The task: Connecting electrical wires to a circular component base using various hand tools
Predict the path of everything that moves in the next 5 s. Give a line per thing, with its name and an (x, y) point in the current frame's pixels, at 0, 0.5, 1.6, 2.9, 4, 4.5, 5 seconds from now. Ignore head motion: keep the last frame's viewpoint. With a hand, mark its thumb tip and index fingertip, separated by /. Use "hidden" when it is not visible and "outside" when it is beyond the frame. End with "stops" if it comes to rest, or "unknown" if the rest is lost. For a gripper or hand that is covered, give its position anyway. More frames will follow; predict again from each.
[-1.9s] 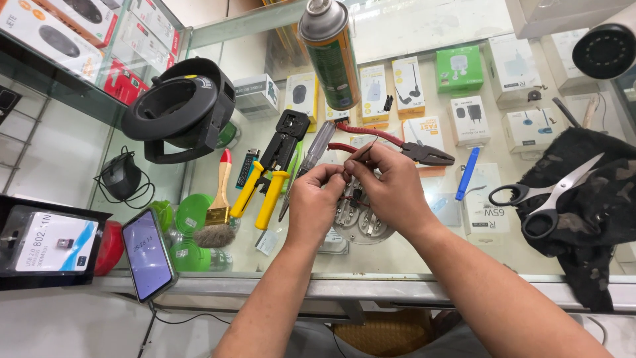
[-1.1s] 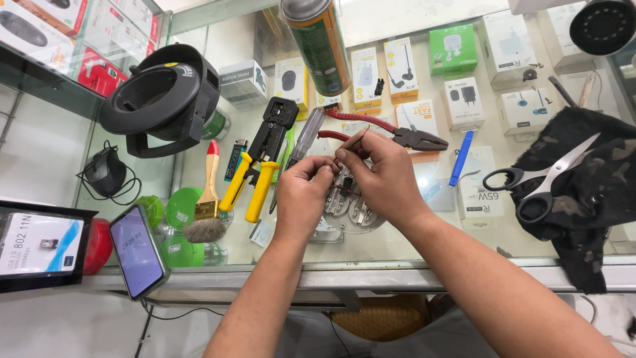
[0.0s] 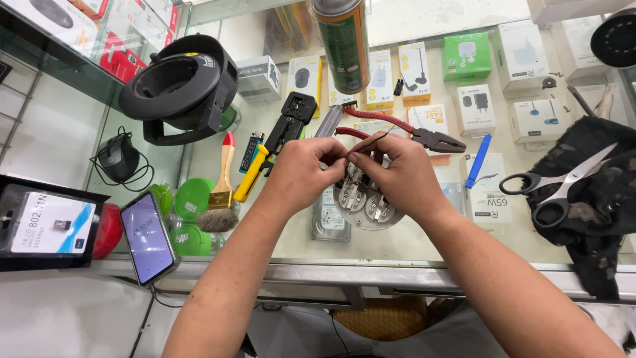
short thin black wire: (372, 143) (373, 141) (369, 145) hidden (365, 209) stops
small black plastic switch component: (399, 87) (399, 87) (399, 87) (399, 87) (399, 87) (399, 87) (401, 137)
left hand: (345, 161)/(347, 162) (333, 158)/(341, 155) (346, 172)/(344, 173) (346, 229)/(307, 162) (338, 204)/(323, 165) (357, 220)/(328, 167) (357, 224)/(326, 167)
right hand: (353, 157)/(355, 156) (351, 160)/(352, 157) (349, 158)/(353, 157) (377, 233)/(390, 187) (573, 90)/(571, 88) (416, 89)/(408, 79) (397, 119)/(390, 116)

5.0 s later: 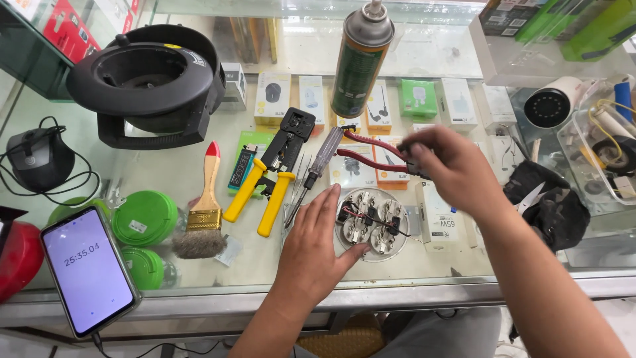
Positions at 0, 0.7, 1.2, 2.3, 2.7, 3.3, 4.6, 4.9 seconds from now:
small black plastic switch component: (411, 165) (423, 265) (383, 212) (367, 193) (371, 194) (381, 193) (367, 195) (367, 195)
left hand: (370, 246)/(338, 188) (411, 277)/(421, 260) (383, 220)/(386, 213) (367, 193)/(366, 195) (352, 209)/(342, 193) (369, 255)/(341, 193) (372, 250)/(349, 197) (373, 248)/(349, 197)
right hand: (414, 149)/(404, 145) (432, 269)/(418, 255) (391, 219)/(391, 201) (374, 201)/(370, 194) (377, 198)/(375, 194) (389, 196)/(391, 194) (374, 205)/(381, 202) (373, 202)/(376, 198)

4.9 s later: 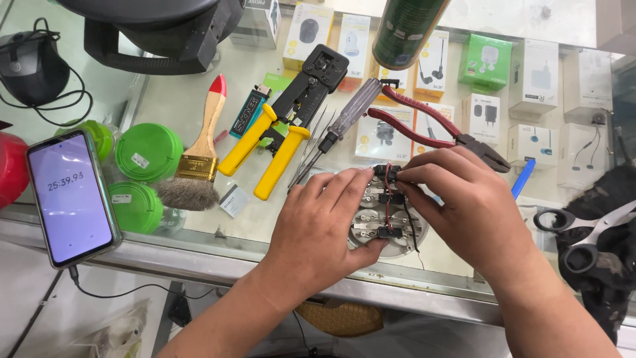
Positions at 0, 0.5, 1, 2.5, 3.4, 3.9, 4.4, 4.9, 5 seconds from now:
round white socket base with metal contacts: (388, 214) (389, 214) (387, 217) (383, 211) (375, 212) stops
left hand: (386, 239)/(369, 171) (386, 242)/(370, 173) (382, 244)/(372, 176) (386, 247)/(364, 170) (361, 242)/(371, 177) (380, 240)/(368, 176) (374, 239)/(366, 175) (377, 241)/(364, 176) (377, 232)/(362, 170)
right hand: (399, 184)/(405, 179) (405, 191)/(401, 181) (402, 195)/(404, 191) (392, 183)/(389, 169) (396, 197)/(392, 175) (395, 197)/(391, 174) (395, 184)/(391, 173) (385, 207)/(396, 195) (390, 206)/(401, 197)

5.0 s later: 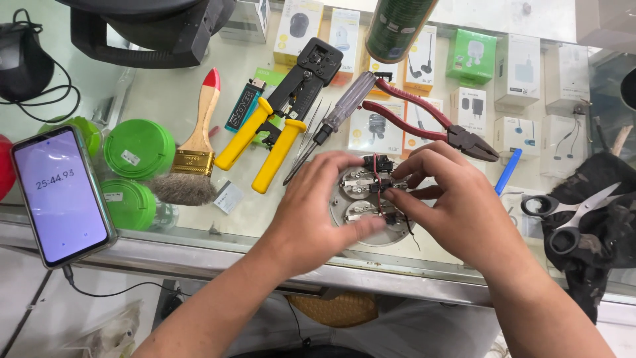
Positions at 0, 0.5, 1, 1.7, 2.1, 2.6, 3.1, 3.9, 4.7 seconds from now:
left hand: (378, 222)/(361, 162) (380, 168)/(386, 159) (378, 169)/(388, 159) (351, 186)/(354, 172) (363, 192)/(361, 170) (358, 190)/(361, 169) (355, 192)/(365, 172) (354, 189)/(362, 166) (352, 195)/(360, 171)
right hand: (389, 196)/(399, 187) (393, 192)/(400, 189) (407, 165)/(417, 174) (394, 171)/(392, 165) (388, 176)/(386, 170) (385, 172)/(383, 162) (395, 174)/(383, 169) (384, 171)/(380, 157) (382, 169)/(381, 166)

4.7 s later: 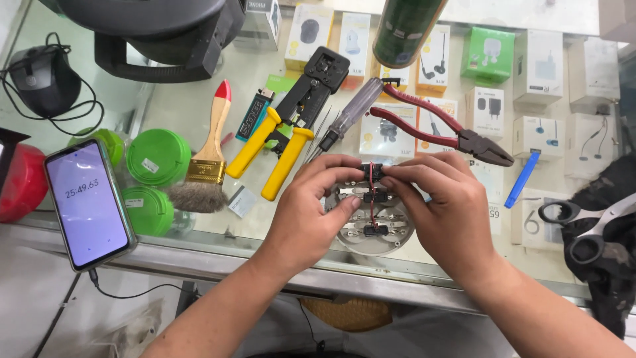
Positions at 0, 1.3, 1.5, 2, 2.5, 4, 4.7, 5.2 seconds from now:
left hand: (358, 202)/(365, 179) (356, 194)/(368, 172) (355, 195)/(366, 172) (355, 197)/(368, 172) (355, 196)/(366, 171) (350, 196)/(364, 191) (359, 200)/(366, 193) (355, 200)/(358, 174)
right hand: (387, 176)/(386, 174) (390, 181)/(382, 172) (386, 186)/(384, 174) (387, 184)/(384, 176) (391, 182)/(388, 173) (379, 190)/(365, 162) (382, 191)/(369, 175) (382, 192)/(386, 185)

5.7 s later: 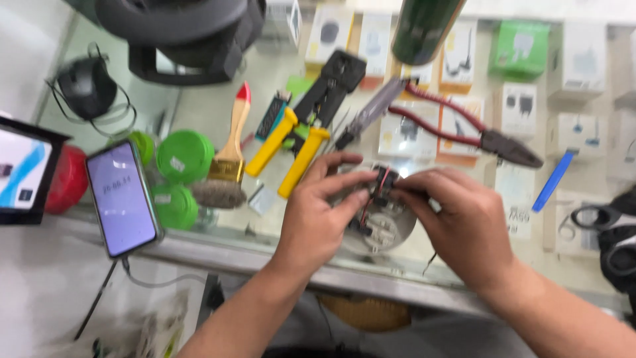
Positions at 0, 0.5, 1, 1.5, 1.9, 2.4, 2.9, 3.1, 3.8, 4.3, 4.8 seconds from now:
round white socket base with metal contacts: (377, 214) (372, 229) (385, 220) (393, 224) (397, 220) (397, 219) (406, 228) stops
small black plastic switch component: (391, 179) (387, 191) (391, 179) (398, 184) (399, 180) (399, 177) (432, 154) (464, 148) (462, 151) (442, 157) (439, 162)
left hand: (365, 202)/(374, 181) (366, 206)/(375, 184) (377, 203)/(382, 175) (389, 182)/(394, 173) (382, 182)/(398, 172) (389, 203)/(390, 166) (389, 186)/(400, 150) (461, 180)/(474, 131) (449, 157)/(446, 165) (436, 167)/(434, 164) (432, 163)/(430, 159)
right hand: (395, 202)/(399, 200) (395, 198)/(397, 197) (399, 193)/(403, 188) (403, 198)/(411, 174) (405, 194)/(407, 189) (410, 187)/(406, 182) (445, 166)/(447, 157) (483, 157)/(485, 146) (472, 168)/(479, 158) (451, 175)/(451, 159) (453, 170)/(447, 158)

